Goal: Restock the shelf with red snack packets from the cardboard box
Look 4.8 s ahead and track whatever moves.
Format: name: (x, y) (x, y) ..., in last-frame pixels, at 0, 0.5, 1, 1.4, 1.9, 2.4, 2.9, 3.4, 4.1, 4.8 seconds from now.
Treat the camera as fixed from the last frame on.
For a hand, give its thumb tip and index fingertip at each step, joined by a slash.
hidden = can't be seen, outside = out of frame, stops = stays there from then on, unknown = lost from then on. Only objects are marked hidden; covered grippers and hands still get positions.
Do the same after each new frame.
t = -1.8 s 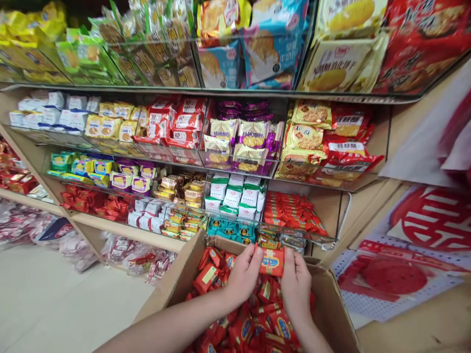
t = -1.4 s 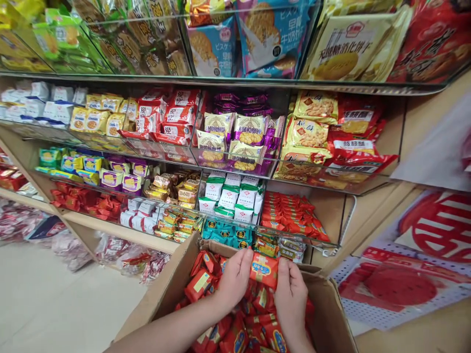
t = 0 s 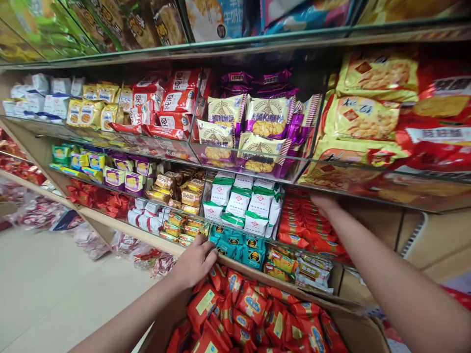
red snack packet: hidden hidden hidden hidden (254, 311) (285, 327) (283, 347) (276, 343) (298, 192) (294, 196)
left hand: (217, 249)/(219, 253) (217, 250)/(219, 259) (217, 249)/(218, 259) (217, 253)/(216, 261) (216, 254)/(219, 252) (265, 296)/(271, 309) (262, 306)/(269, 317) (261, 302)/(268, 304) (216, 262)/(215, 251) (216, 266)/(214, 257)

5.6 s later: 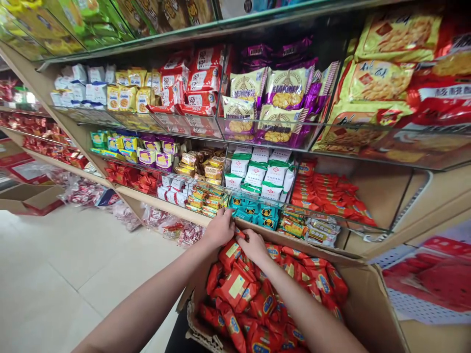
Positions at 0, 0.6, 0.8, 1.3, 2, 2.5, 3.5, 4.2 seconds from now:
red snack packet: (240, 234) (287, 246) (291, 252) (285, 269) (282, 259) (293, 244) (304, 170) (305, 167)
left hand: (233, 222)/(235, 210) (279, 230)/(281, 248) (279, 234)/(289, 252) (279, 246)/(280, 238) (279, 243)/(276, 242) (263, 227)/(267, 227) (238, 230)/(235, 216) (236, 229)/(233, 217)
right hand: (239, 235)/(239, 232) (304, 242)/(296, 241) (309, 248)/(300, 256) (297, 256)/(295, 266) (285, 263)/(286, 252) (303, 250)/(303, 239) (301, 174)/(311, 164) (266, 267)/(260, 249)

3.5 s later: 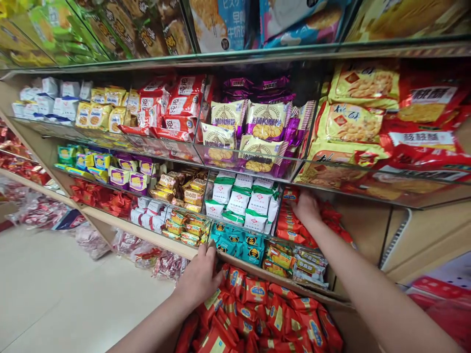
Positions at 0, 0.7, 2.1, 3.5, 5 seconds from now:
red snack packet: hidden hidden (282, 331) (323, 248) (292, 200)
left hand: (220, 269)/(218, 249) (218, 267)/(215, 251) (277, 307)/(272, 328) (242, 275)/(245, 272) (228, 300)/(230, 287)
right hand: (289, 200)/(298, 189) (250, 330)/(244, 298) unknown

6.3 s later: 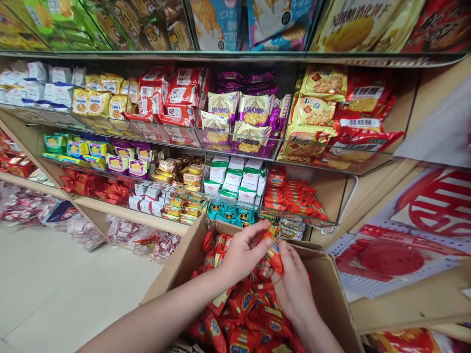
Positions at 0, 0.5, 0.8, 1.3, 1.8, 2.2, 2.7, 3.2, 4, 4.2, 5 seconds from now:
red snack packet: (272, 251) (268, 265) (270, 265) (274, 273) (264, 276) (263, 271) stops
left hand: (272, 243)/(273, 228) (261, 248)/(266, 255) (261, 247)/(265, 254) (276, 272)/(270, 256) (260, 247)/(255, 250) (257, 243)/(251, 258) stops
right hand: (281, 245)/(274, 241) (287, 262)/(277, 263) (292, 267)/(282, 268) (287, 267)/(285, 258) (277, 270)/(278, 267) (276, 272)/(276, 273) (270, 275)/(271, 277) (269, 273)/(270, 275) (268, 275)/(270, 277) stops

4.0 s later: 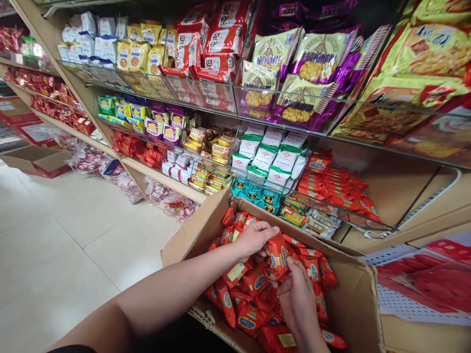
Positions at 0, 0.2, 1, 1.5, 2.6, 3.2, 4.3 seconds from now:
red snack packet: (278, 255) (279, 256) (280, 255) (291, 244) (325, 165) hidden hidden
left hand: (283, 228)/(272, 239) (284, 229)/(272, 239) (283, 227)/(272, 239) (276, 217)/(271, 232) (274, 283)/(280, 282) (260, 252)/(261, 237) (276, 219)/(271, 226)
right hand: (288, 259)/(289, 261) (289, 259)/(289, 261) (292, 258)/(291, 263) (309, 246)/(311, 248) (322, 163)/(324, 161) (335, 158)/(339, 159) (296, 230)/(285, 231)

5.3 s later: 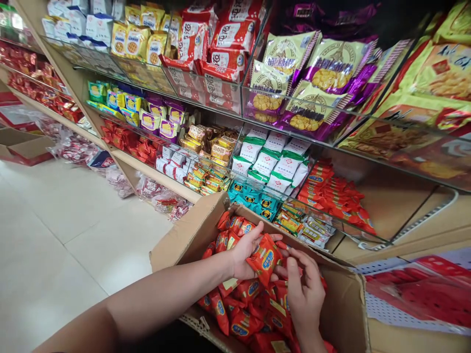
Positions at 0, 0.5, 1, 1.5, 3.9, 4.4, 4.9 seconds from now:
red snack packet: (265, 259) (272, 253) (327, 175) (317, 173) (318, 178) stops
left hand: (265, 221)/(286, 239) (282, 241)/(285, 244) (286, 246)/(281, 242) (283, 252)/(279, 249) unknown
right hand: (291, 264)/(292, 249) (280, 261)/(286, 249) (330, 180)/(332, 172) (309, 178)/(321, 171) unknown

